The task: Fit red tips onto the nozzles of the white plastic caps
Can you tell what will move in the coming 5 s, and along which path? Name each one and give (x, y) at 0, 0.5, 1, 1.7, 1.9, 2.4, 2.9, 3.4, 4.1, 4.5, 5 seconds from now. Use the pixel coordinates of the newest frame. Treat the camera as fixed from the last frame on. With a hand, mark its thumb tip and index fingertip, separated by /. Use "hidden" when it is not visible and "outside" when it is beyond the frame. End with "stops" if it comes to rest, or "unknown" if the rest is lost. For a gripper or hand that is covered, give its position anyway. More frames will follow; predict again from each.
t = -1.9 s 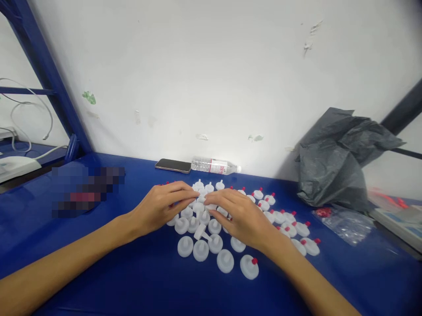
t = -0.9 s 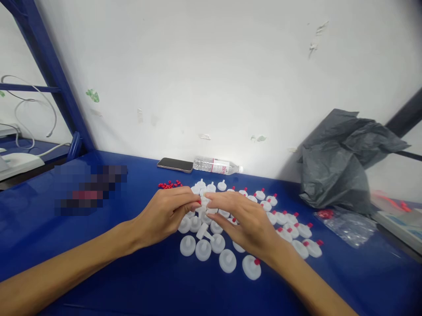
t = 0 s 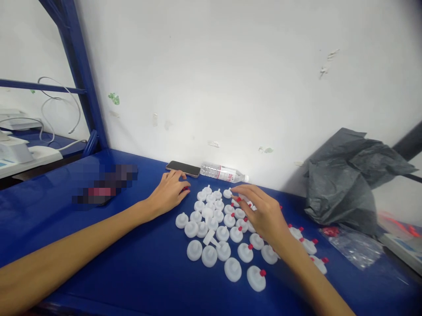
white plastic cap: (243, 198) (235, 188) hidden hidden hidden hidden hidden hidden hidden hidden hidden
white plastic cap: (228, 193) (228, 193) (227, 197) (231, 189) (229, 186) (215, 203) (211, 200) (211, 202) (258, 191) (253, 198) hidden
small red tip: hidden hidden hidden hidden (198, 186) (205, 198) (204, 200) (204, 202) hidden hidden hidden
left hand: (188, 190)/(189, 188) (188, 189)/(189, 190) (188, 187)/(190, 187) (195, 185)/(196, 184) (197, 187)/(199, 186) (203, 198)/(207, 197) (201, 198)/(205, 201) (200, 199)/(203, 204) (175, 192)/(164, 199) (165, 207)/(157, 213) (180, 189)/(172, 199)
right hand: (239, 198)/(232, 193) (225, 188)/(227, 187) (224, 194)/(224, 196) (231, 189)/(226, 186) (228, 192)/(221, 188) (215, 209)/(208, 204) (223, 208)/(211, 211) (221, 209)/(211, 215) (260, 186)/(259, 187) (256, 190)/(256, 191) (227, 195)/(217, 190)

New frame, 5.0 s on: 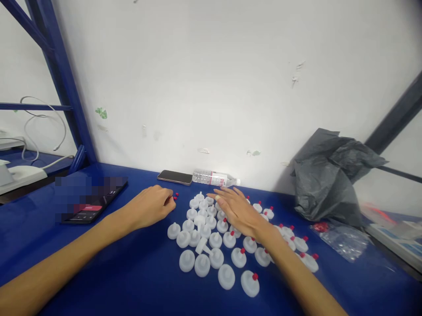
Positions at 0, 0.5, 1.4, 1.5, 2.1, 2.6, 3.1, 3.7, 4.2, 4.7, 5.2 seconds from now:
white plastic cap: hidden (213, 198) (212, 210) (211, 210) (210, 212) (207, 208) (204, 210) (228, 198) (245, 193) (234, 199) (233, 200)
small red tip: hidden hidden (201, 209) (201, 210) (201, 212) (199, 211) (196, 210) (221, 196) (239, 189) hidden hidden
left hand: (171, 200)/(164, 210) (178, 205)/(181, 211) (195, 211)/(206, 207) (194, 212)/(207, 208) (195, 215)/(206, 215) (195, 209)/(201, 210) (190, 208)/(195, 214) (185, 198)/(190, 199) (175, 202)/(176, 201) (175, 208)/(173, 211) (173, 207)/(171, 212)
right hand: (217, 201)/(208, 197) (215, 202)/(207, 198) (211, 210)/(208, 216) (211, 210)/(209, 217) (207, 213)/(206, 221) (213, 213)/(196, 212) (205, 217)/(198, 222) (226, 199)/(215, 192) (241, 191)/(238, 190) (241, 197)/(235, 198) (234, 194)/(229, 192)

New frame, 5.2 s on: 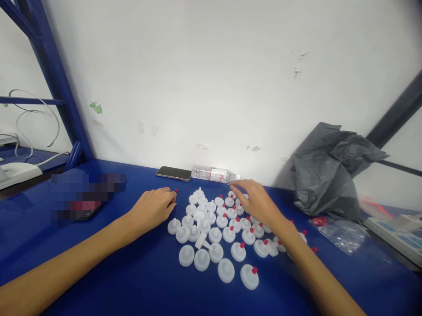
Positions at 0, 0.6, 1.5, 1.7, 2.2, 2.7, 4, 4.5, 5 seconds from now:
white plastic cap: hidden (213, 202) (204, 211) (205, 208) (202, 207) (206, 201) hidden hidden hidden
small red tip: hidden hidden hidden (197, 209) (196, 204) (200, 196) hidden hidden hidden
left hand: (173, 203)/(170, 207) (183, 198)/(180, 200) (196, 212)/(197, 212) (195, 210)/(199, 208) (191, 200)/(197, 204) (190, 195)/(194, 192) (176, 196)/(177, 199) (185, 195)/(185, 195) (193, 206)/(195, 203)
right hand: (233, 189)/(229, 187) (213, 211)/(209, 203) (204, 220)/(202, 212) (205, 217)/(203, 210) (211, 211)/(204, 218) (221, 205)/(202, 206) (216, 206)/(211, 206) (217, 203)/(216, 203) (205, 213)/(204, 202)

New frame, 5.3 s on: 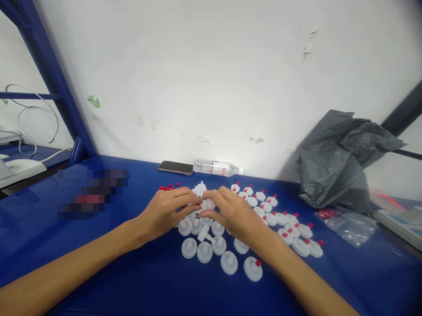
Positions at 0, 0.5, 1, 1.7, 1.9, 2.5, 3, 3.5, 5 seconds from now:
white plastic cap: (208, 205) (206, 202) (204, 199) (222, 198) (220, 203) (216, 210) hidden hidden hidden
white plastic cap: (207, 219) (207, 219) (207, 219) (207, 219) (207, 219) (207, 219) (206, 218) (211, 202) (207, 206)
small red tip: (198, 204) (196, 199) (204, 198) (215, 196) (214, 199) (213, 206) hidden hidden hidden
left hand: (198, 207)/(200, 204) (196, 201)/(196, 203) (192, 197)/(193, 200) (175, 189)/(175, 189) (173, 191)/(174, 191) (172, 192)/(174, 192) (170, 194)/(172, 199) (182, 185)/(185, 187) (200, 207)/(203, 207)
right hand: (201, 216)/(202, 201) (206, 208)/(196, 197) (207, 205)/(195, 195) (215, 198)/(215, 196) (215, 201)/(216, 202) (211, 210)/(212, 207) (206, 218)/(208, 218) (215, 199)/(214, 200) (202, 214)/(199, 196)

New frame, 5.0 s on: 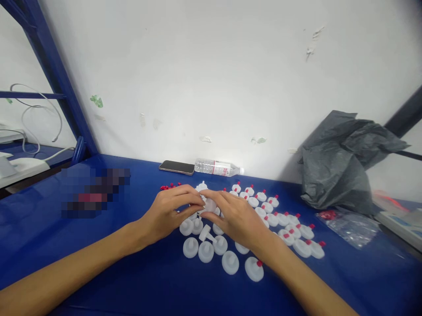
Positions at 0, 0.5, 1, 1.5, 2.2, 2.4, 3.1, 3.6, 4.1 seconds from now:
white plastic cap: (209, 205) (210, 202) (206, 208) (212, 200) (214, 209) (212, 214) (209, 219) stops
small red tip: hidden (201, 199) (203, 198) (205, 197) (212, 204) (210, 208) (209, 212) stops
left hand: (202, 206)/(205, 207) (199, 202)/(203, 201) (195, 205)/(195, 216) (186, 185)/(187, 191) (173, 190)/(175, 190) (172, 192)/(174, 192) (172, 192)/(172, 194) (177, 190)/(177, 191) (181, 186)/(184, 186)
right hand: (204, 214)/(201, 196) (206, 213)/(203, 194) (204, 217)/(196, 204) (211, 201)/(205, 196) (210, 207)/(214, 207) (210, 211)/(213, 212) (207, 215)/(210, 214) (206, 217)/(209, 214) (218, 230)/(223, 226)

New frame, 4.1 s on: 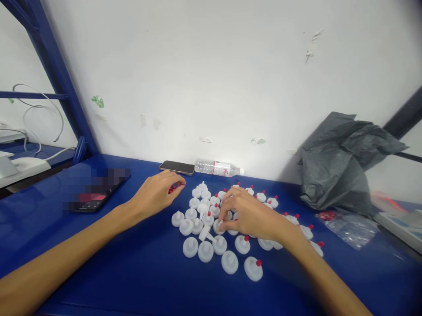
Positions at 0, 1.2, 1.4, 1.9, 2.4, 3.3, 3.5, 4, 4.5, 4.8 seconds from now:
white plastic cap: (219, 226) (215, 207) (213, 207) (209, 199) (204, 206) (222, 198) (224, 203) (220, 226) stops
small red tip: hidden hidden hidden (199, 194) (198, 200) (215, 196) (218, 199) (219, 218) stops
left hand: (182, 186)/(185, 186) (199, 208)/(210, 204) (199, 208)/(210, 204) (197, 198)/(198, 200) (199, 202)/(190, 216) (172, 178)/(174, 182) (173, 181)/(174, 182) (174, 182)/(174, 185) (172, 185)/(174, 189) (172, 185)/(174, 189)
right hand: (219, 230)/(223, 226) (210, 206)/(207, 204) (209, 207)/(206, 204) (209, 207)/(204, 193) (208, 212)/(201, 199) (220, 198)/(217, 197) (219, 204)/(219, 202) (218, 222)/(222, 222) (218, 232)/(218, 231) (222, 249)/(221, 245)

